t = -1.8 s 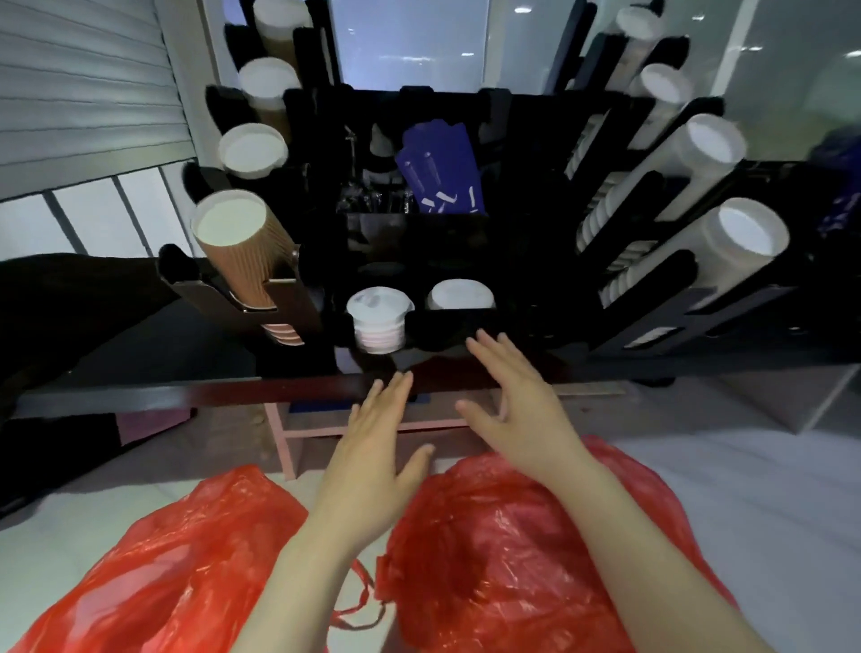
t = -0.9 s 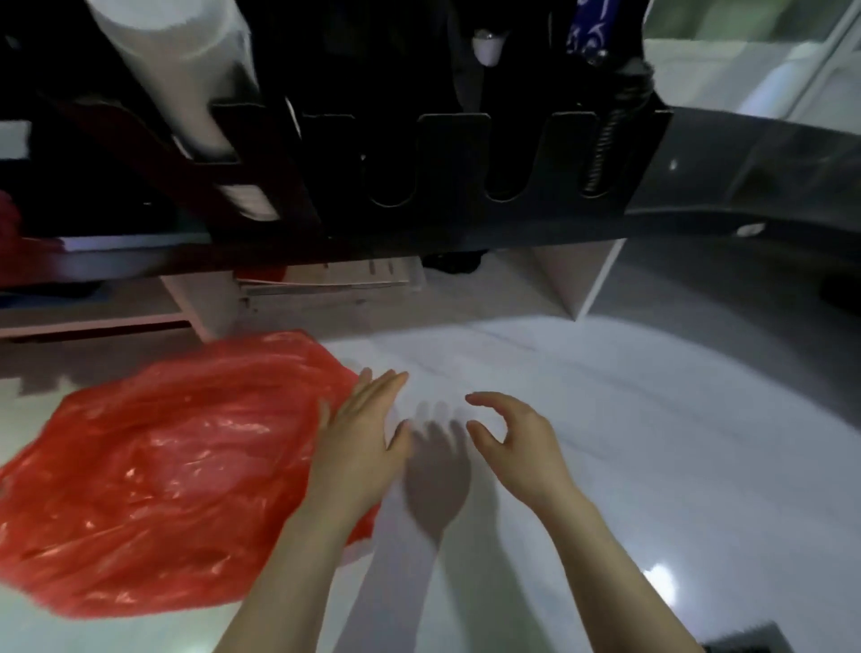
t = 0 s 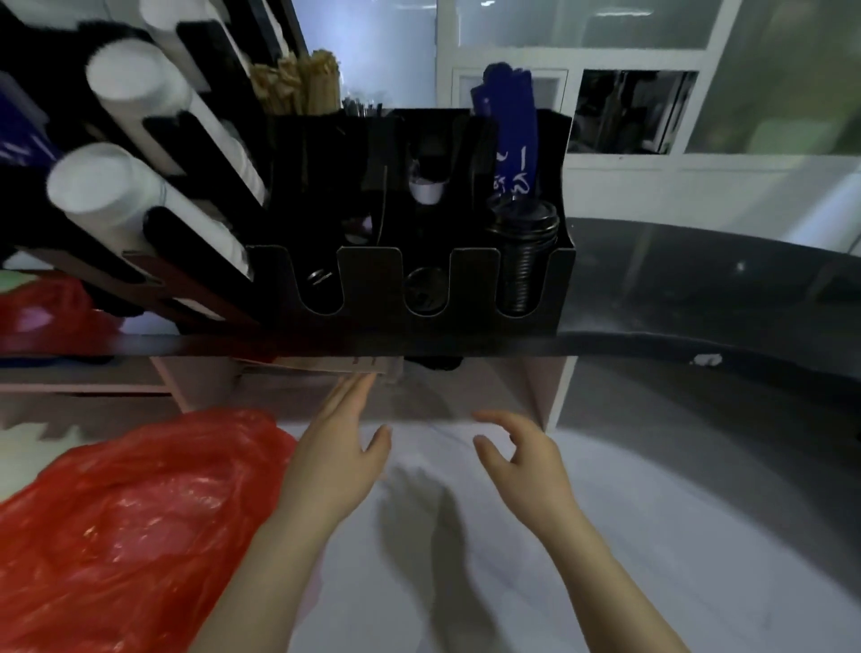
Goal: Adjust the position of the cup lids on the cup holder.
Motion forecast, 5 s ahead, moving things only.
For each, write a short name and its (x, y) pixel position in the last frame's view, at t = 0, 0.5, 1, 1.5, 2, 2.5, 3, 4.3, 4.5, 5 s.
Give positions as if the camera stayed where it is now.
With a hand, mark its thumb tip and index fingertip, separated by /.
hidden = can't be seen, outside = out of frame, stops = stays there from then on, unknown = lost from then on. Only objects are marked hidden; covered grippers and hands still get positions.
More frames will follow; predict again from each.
stack of black cup lids: (522, 219) (522, 219) (519, 208) (520, 198) (515, 180) (431, 172) (427, 249) (426, 277) stops
left hand: (386, 418)/(372, 357) (421, 205)/(410, 138) (435, 239)/(411, 177) (432, 238)/(417, 178) (432, 238)/(416, 177) (392, 251)/(384, 193) (380, 272)/(380, 218) (373, 279)/(374, 222) stops
right hand: (476, 435)/(472, 412) (531, 221)/(527, 193) (500, 227)/(506, 177) (509, 228)/(498, 174) (507, 210)/(501, 143) (423, 211)/(415, 126) (414, 285)/(410, 209) (436, 307)/(421, 245) (485, 252)/(488, 192) (510, 256)/(499, 209)

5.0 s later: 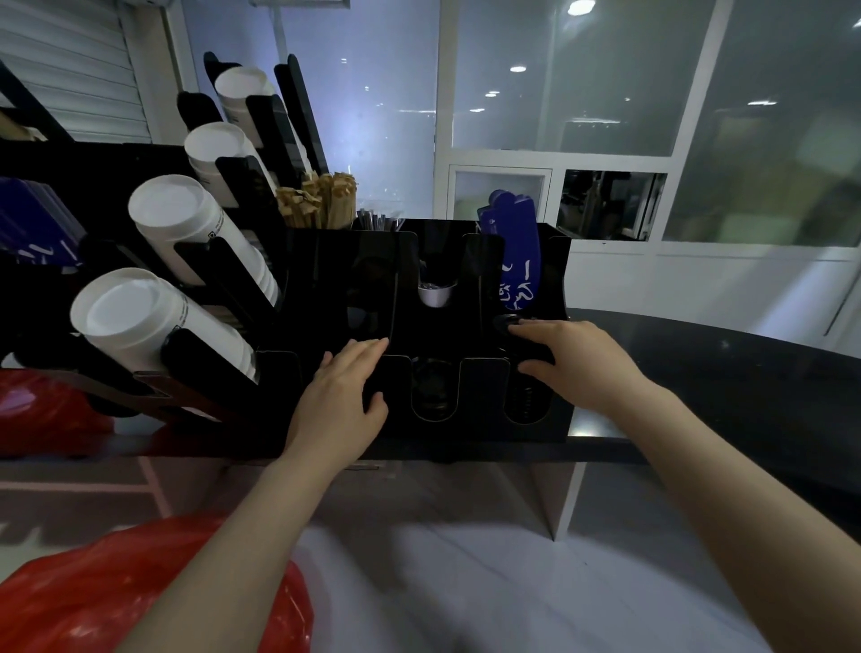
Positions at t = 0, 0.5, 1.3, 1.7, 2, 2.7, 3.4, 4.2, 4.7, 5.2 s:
stack of black cup lids: (527, 347) (526, 345) (529, 290) (454, 358) (421, 390) (274, 411) (283, 334) (353, 276) (304, 338) (306, 370)
left hand: (377, 384)/(382, 327) (377, 385)/(382, 327) (388, 379)/(383, 326) (435, 362)/(439, 322) (409, 394)/(403, 358) (267, 431)/(269, 405) (240, 473)/(250, 438) (332, 445)/(340, 380) (302, 467)/(316, 400) (283, 479)/(281, 416)
right hand: (518, 362)/(506, 315) (516, 379)/(502, 301) (515, 335)/(528, 247) (437, 417)/(430, 302) (399, 457)/(397, 334) (297, 458)/(299, 344) (308, 370)/(299, 277) (340, 316)/(380, 234) (326, 378)/(311, 287) (318, 406)/(319, 338)

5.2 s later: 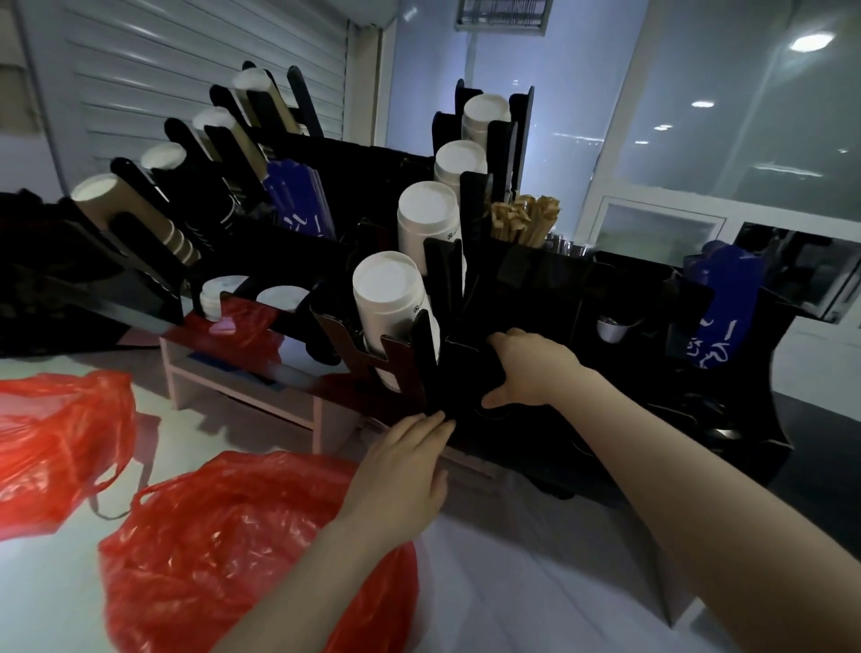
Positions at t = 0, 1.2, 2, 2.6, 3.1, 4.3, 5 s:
stack of black cup lids: (710, 415) (710, 415) (710, 415) (710, 415) (705, 418) (564, 513) (167, 448)
left hand: (448, 460)/(457, 404) (463, 458)/(474, 402) (643, 378)/(624, 344) (645, 381)/(627, 362) (643, 377)/(629, 374) (549, 507)/(549, 464) (156, 445)/(150, 415)
right hand: (482, 404)/(490, 342) (498, 397)/(494, 357) (711, 448)/(722, 382) (678, 463)/(673, 381) (680, 457)/(683, 371) (530, 571)/(568, 450) (218, 441)/(220, 413)

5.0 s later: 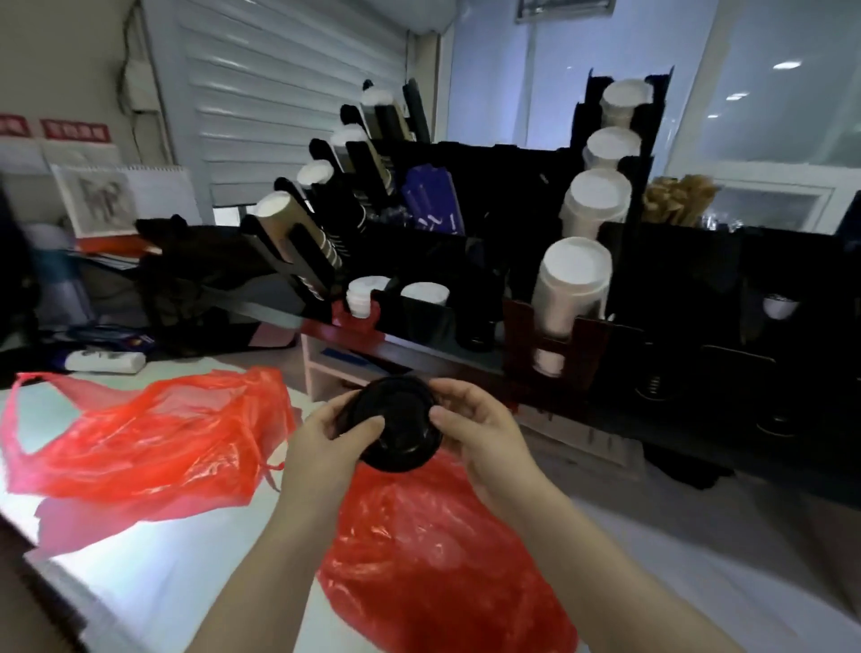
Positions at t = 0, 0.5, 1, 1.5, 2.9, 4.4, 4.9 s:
stack of black cup lids: (394, 423) (396, 395) (426, 337) (453, 286) (453, 314) hidden hidden
left hand: (381, 420)/(374, 394) (379, 388)/(382, 381) (411, 326)/(417, 319) (434, 270)/(442, 272) (418, 311)/(428, 270) (801, 366)/(774, 304) (792, 373)/(781, 317)
right hand: (428, 417)/(427, 392) (428, 389)/(422, 369) (401, 374)/(431, 310) (454, 309)/(451, 283) (460, 324)/(476, 281) outside outside

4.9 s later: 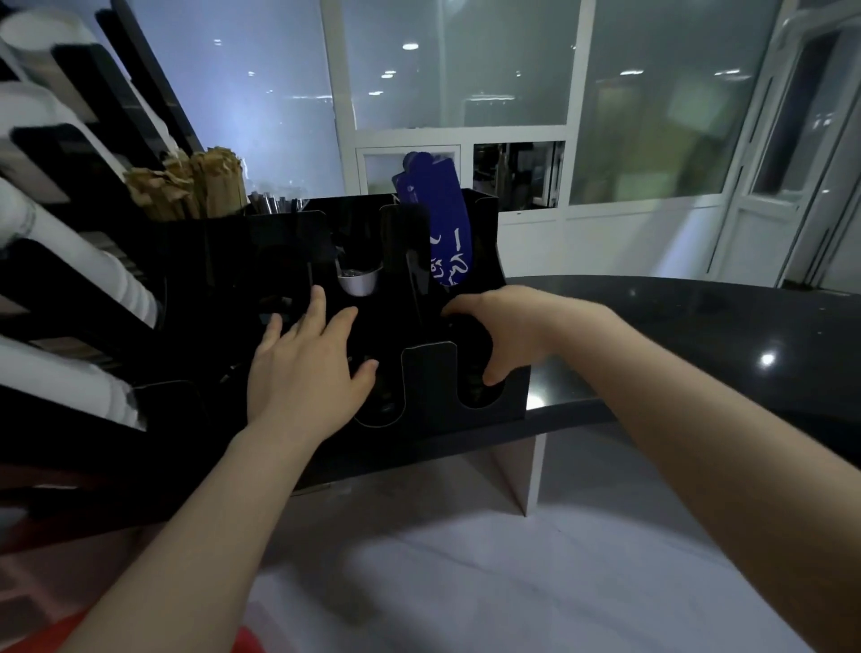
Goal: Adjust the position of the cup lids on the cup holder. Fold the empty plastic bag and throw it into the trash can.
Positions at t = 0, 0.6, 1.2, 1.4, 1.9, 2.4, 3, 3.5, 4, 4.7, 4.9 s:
stack of black cup lids: (471, 347) (482, 301) (212, 562) outside outside outside outside outside hidden hidden hidden
red plastic bag: (67, 638) (67, 638) (67, 638) (67, 638) (67, 638) (67, 638) (67, 638) (67, 638) (67, 638) outside outside
left hand: (375, 355)/(351, 297) (381, 366)/(356, 296) (106, 638)/(156, 548) outside outside outside outside outside outside outside outside
right hand: (483, 379)/(440, 309) (489, 351)/(462, 246) (233, 631)/(191, 479) outside outside outside outside outside outside outside outside

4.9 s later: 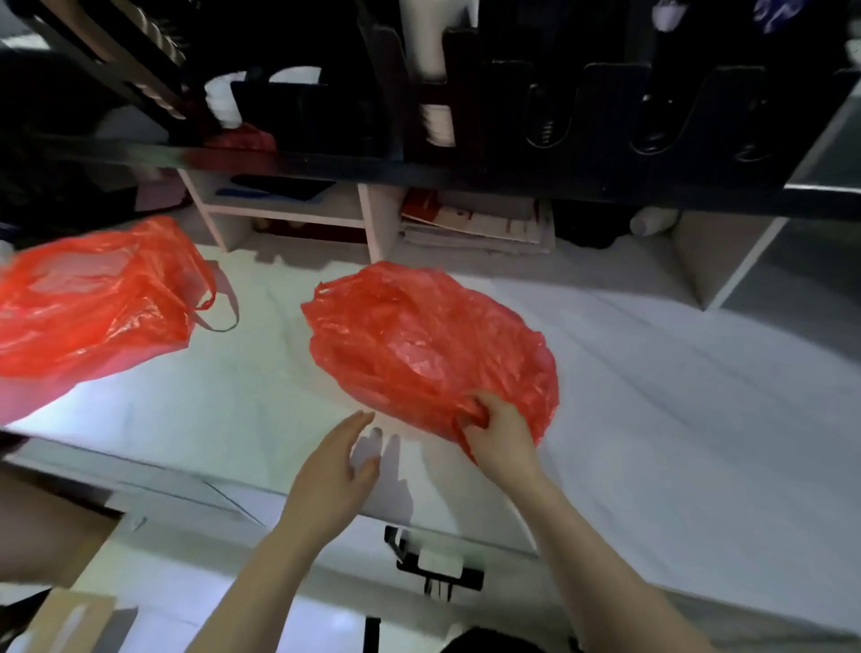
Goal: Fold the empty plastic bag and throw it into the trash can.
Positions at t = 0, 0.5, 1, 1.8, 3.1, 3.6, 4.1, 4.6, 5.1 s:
red plastic bag: (430, 353) (416, 444) (479, 502) (648, 414) (654, 512) (678, 542) (644, 540) (659, 516) (582, 441)
left hand: (372, 455)/(371, 407) (412, 646)/(372, 517) (394, 588)/(383, 567) (544, 488)/(529, 459) (421, 572)/(430, 555) (453, 574)/(440, 531) (474, 496)/(478, 468) (634, 400)/(618, 351) (446, 315)/(445, 319)
right hand: (458, 418)/(449, 396) (419, 538)/(402, 530) (607, 600)/(608, 580) outside outside (854, 635)/(827, 647) (779, 525)/(760, 523) (695, 368)/(748, 327) (820, 355)/(816, 357)

